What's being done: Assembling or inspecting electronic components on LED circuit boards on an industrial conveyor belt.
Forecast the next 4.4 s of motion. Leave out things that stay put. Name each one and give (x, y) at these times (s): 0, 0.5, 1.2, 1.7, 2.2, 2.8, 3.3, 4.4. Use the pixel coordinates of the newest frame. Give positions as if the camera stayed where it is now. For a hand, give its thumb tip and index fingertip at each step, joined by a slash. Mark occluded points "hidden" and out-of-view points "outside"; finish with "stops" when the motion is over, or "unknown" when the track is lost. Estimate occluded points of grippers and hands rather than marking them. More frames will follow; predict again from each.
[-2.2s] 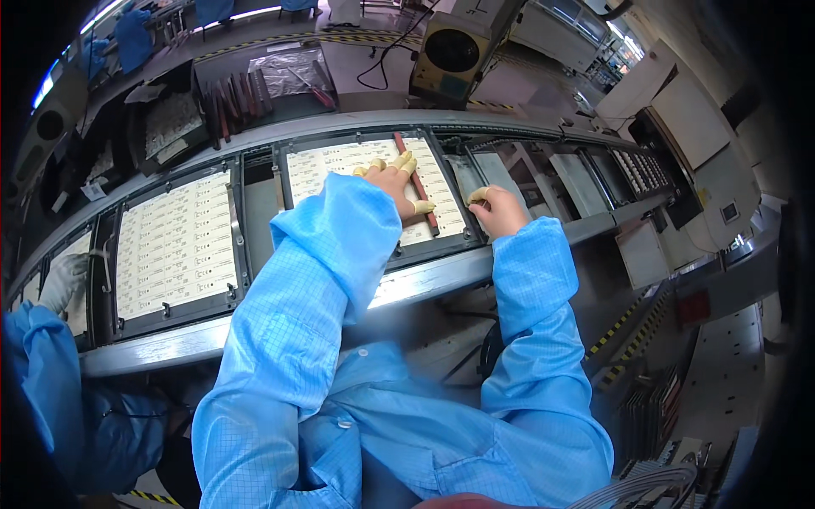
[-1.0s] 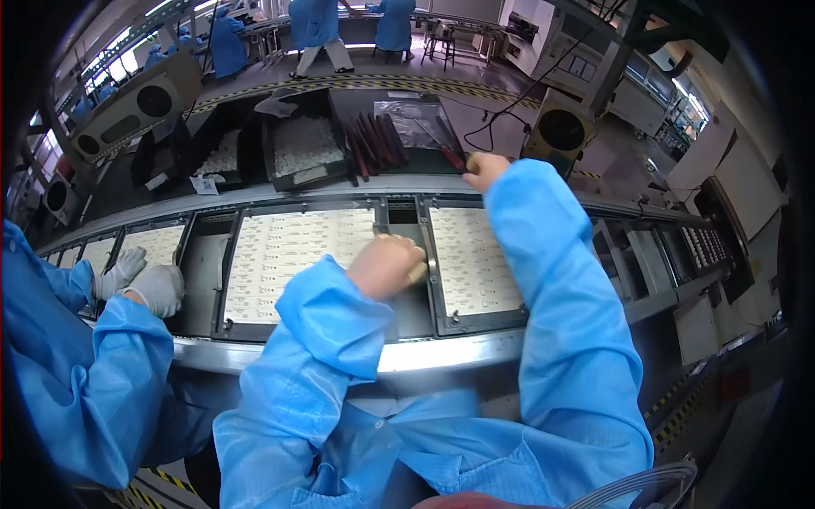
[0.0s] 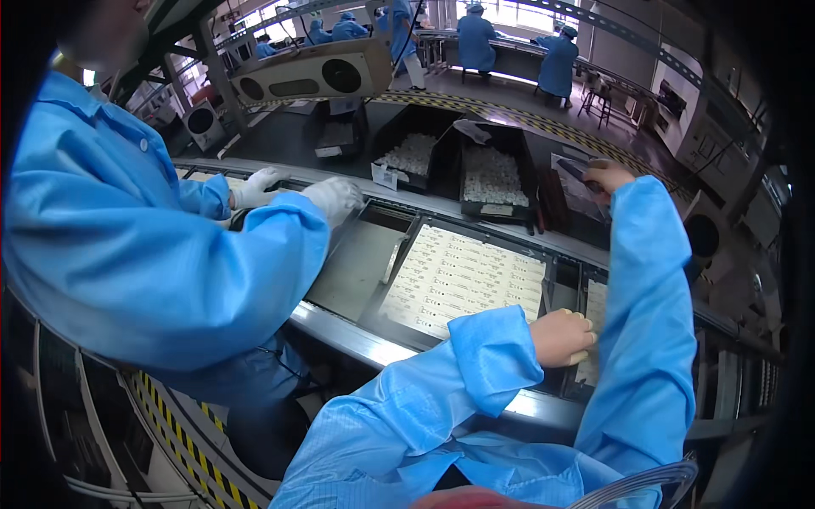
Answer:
black carrier tray with white LED board: (599, 333) (599, 333) (599, 333) (599, 333) (599, 333) (599, 333) (644, 347) (623, 335)
black carrier tray with white LED board: (465, 286) (465, 286) (465, 286) (465, 286) (465, 286) (465, 286) (451, 275) (441, 274)
dark red hold-down strip: (579, 174) (596, 302) (631, 331) (617, 332) (616, 337) (627, 344) (637, 337) (637, 337)
left hand: (583, 358)/(584, 344) (602, 309)/(604, 315) (581, 293)/(575, 287) (587, 297)/(575, 288) (604, 303)/(600, 298) (496, 297)/(502, 279) (374, 252)/(368, 253) (377, 209)/(375, 209)
right hand: (585, 185)/(585, 175) (594, 361)/(611, 311) (621, 356)/(630, 328) (608, 356)/(619, 326) (607, 357)/(624, 329) (596, 354)/(618, 335) (597, 357)/(613, 336) (503, 301)/(506, 296)

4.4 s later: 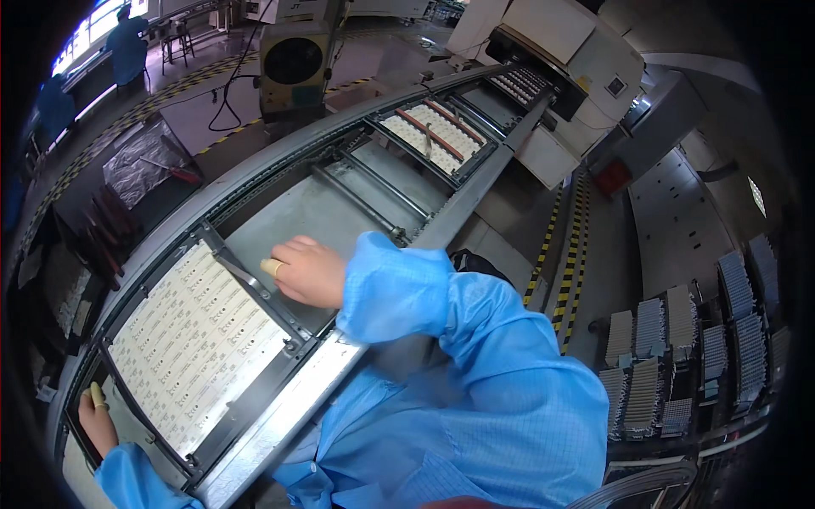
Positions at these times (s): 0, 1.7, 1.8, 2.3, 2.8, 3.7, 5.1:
black carrier tray with white LED board: (197, 346) (214, 345) stops
left hand: (91, 385)/(92, 387) (119, 370)/(118, 368) (120, 379)/(119, 379) (124, 378)/(123, 382) (127, 383)/(126, 388) (114, 388)/(115, 388) (86, 382)/(62, 333)
right hand: (278, 279)/(273, 272) (88, 241)/(92, 221) (82, 264)/(84, 246) (81, 258)/(87, 245) (61, 270)/(61, 262) (208, 335)/(208, 326) (220, 328)/(214, 321)

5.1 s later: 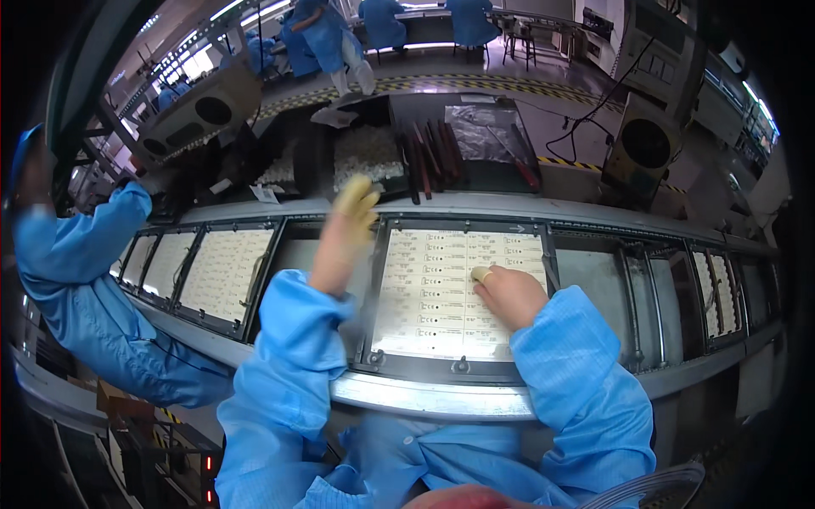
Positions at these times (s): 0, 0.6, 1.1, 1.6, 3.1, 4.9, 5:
left hand: (347, 229)/(358, 186) (378, 244)/(369, 213) (398, 274)/(398, 241) (427, 353)/(442, 331) (423, 354)/(437, 331) (414, 368)/(421, 349) (415, 361)/(423, 348)
right hand: (482, 292)/(481, 282) (481, 291)/(484, 284) (482, 305)/(484, 294) (492, 318)/(489, 299) (492, 308)/(490, 294) (330, 265)/(353, 244) (320, 263)/(344, 246)

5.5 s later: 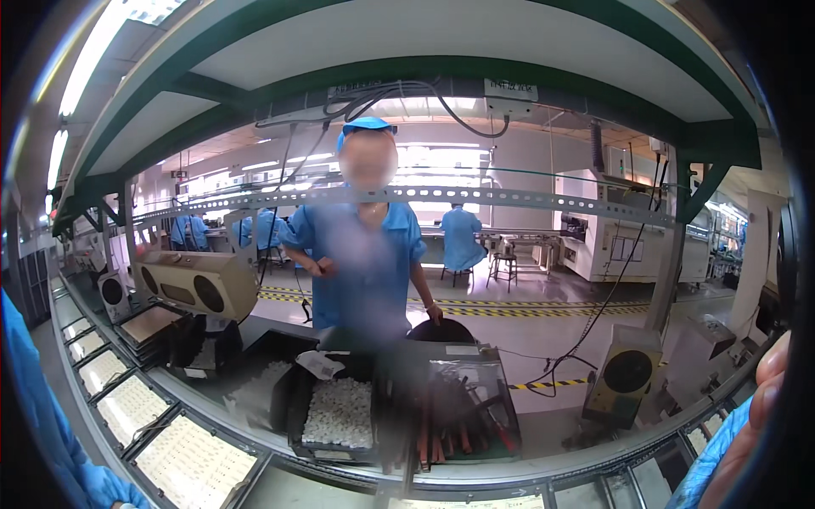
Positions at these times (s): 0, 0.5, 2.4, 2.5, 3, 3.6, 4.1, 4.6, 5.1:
black carrier tray with white LED board: (465, 503) (465, 503) outside outside outside stops
left hand: outside outside (378, 493)/(386, 478) (411, 496)/(419, 479) outside/(498, 500) (440, 468)/(443, 459) (433, 480)/(435, 473) (443, 484)/(446, 474) (437, 484)/(441, 476)
right hand: outside outside (560, 491)/(560, 472) (555, 492)/(553, 475) (528, 503)/(529, 494) (521, 475)/(518, 468) (519, 477)/(516, 472) (547, 481)/(542, 464) (544, 495)/(541, 485)

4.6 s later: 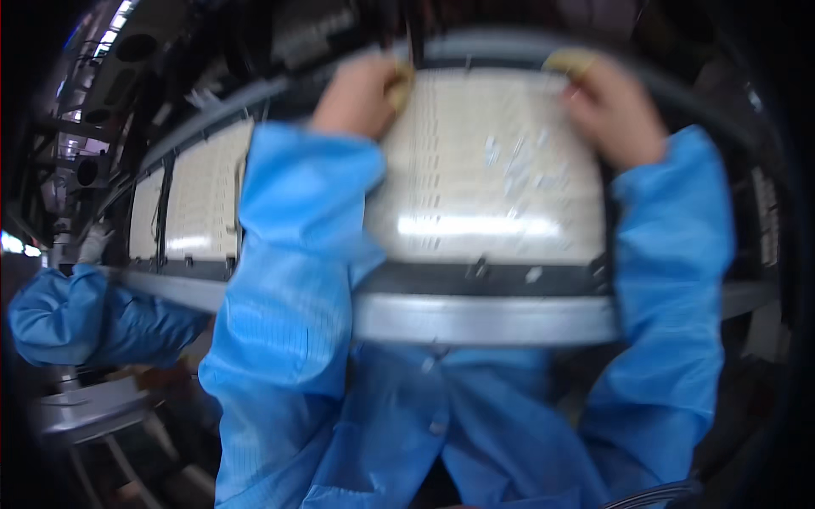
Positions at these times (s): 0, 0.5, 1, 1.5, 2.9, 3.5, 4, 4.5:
left hand: (403, 86)/(405, 72) (393, 86)/(398, 75) (394, 92)/(398, 88) (456, 137)/(465, 120) (396, 67)/(405, 58) (442, 90)/(452, 79) (395, 89)/(400, 75) (399, 83)/(401, 67)
right hand: (559, 95)/(549, 65) (555, 110)/(549, 93) (537, 136)/(528, 119) (516, 149)/(511, 136) (536, 91)/(531, 82) (573, 102)/(568, 98) (596, 96)/(591, 77) (623, 79)/(641, 93)

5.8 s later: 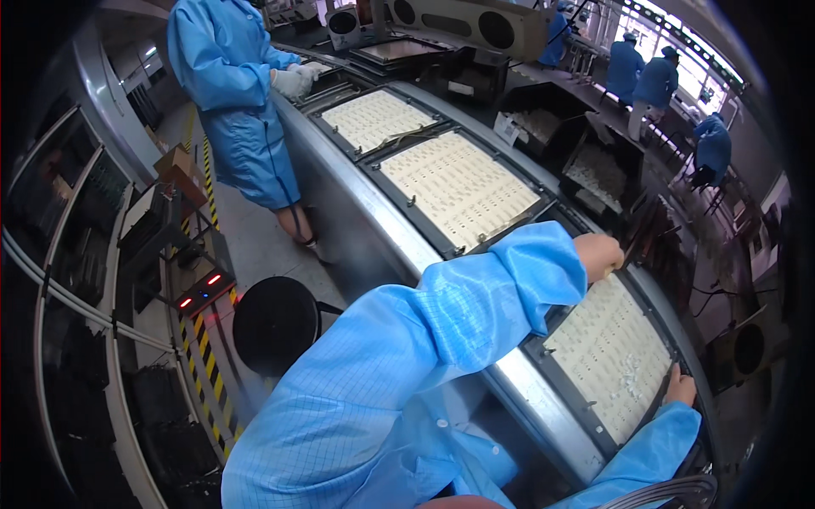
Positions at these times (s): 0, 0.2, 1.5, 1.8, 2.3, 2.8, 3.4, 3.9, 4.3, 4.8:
left hand: (608, 266)/(614, 265) (604, 267)/(609, 265) (534, 245)/(538, 239) (556, 247)/(562, 243) (569, 251)/(572, 248) (564, 245)/(568, 241) (600, 261)/(601, 260) (610, 279)/(612, 277) (605, 281)/(611, 277) (603, 281)/(609, 275)
right hand: (677, 362)/(676, 382) (676, 361)/(675, 381) (690, 321)/(705, 305) (649, 239)/(653, 199) (603, 240)/(604, 208) (648, 337)/(656, 320) (639, 335)/(639, 291) (631, 337)/(632, 294) (635, 338)/(641, 297) (633, 340)/(640, 298)

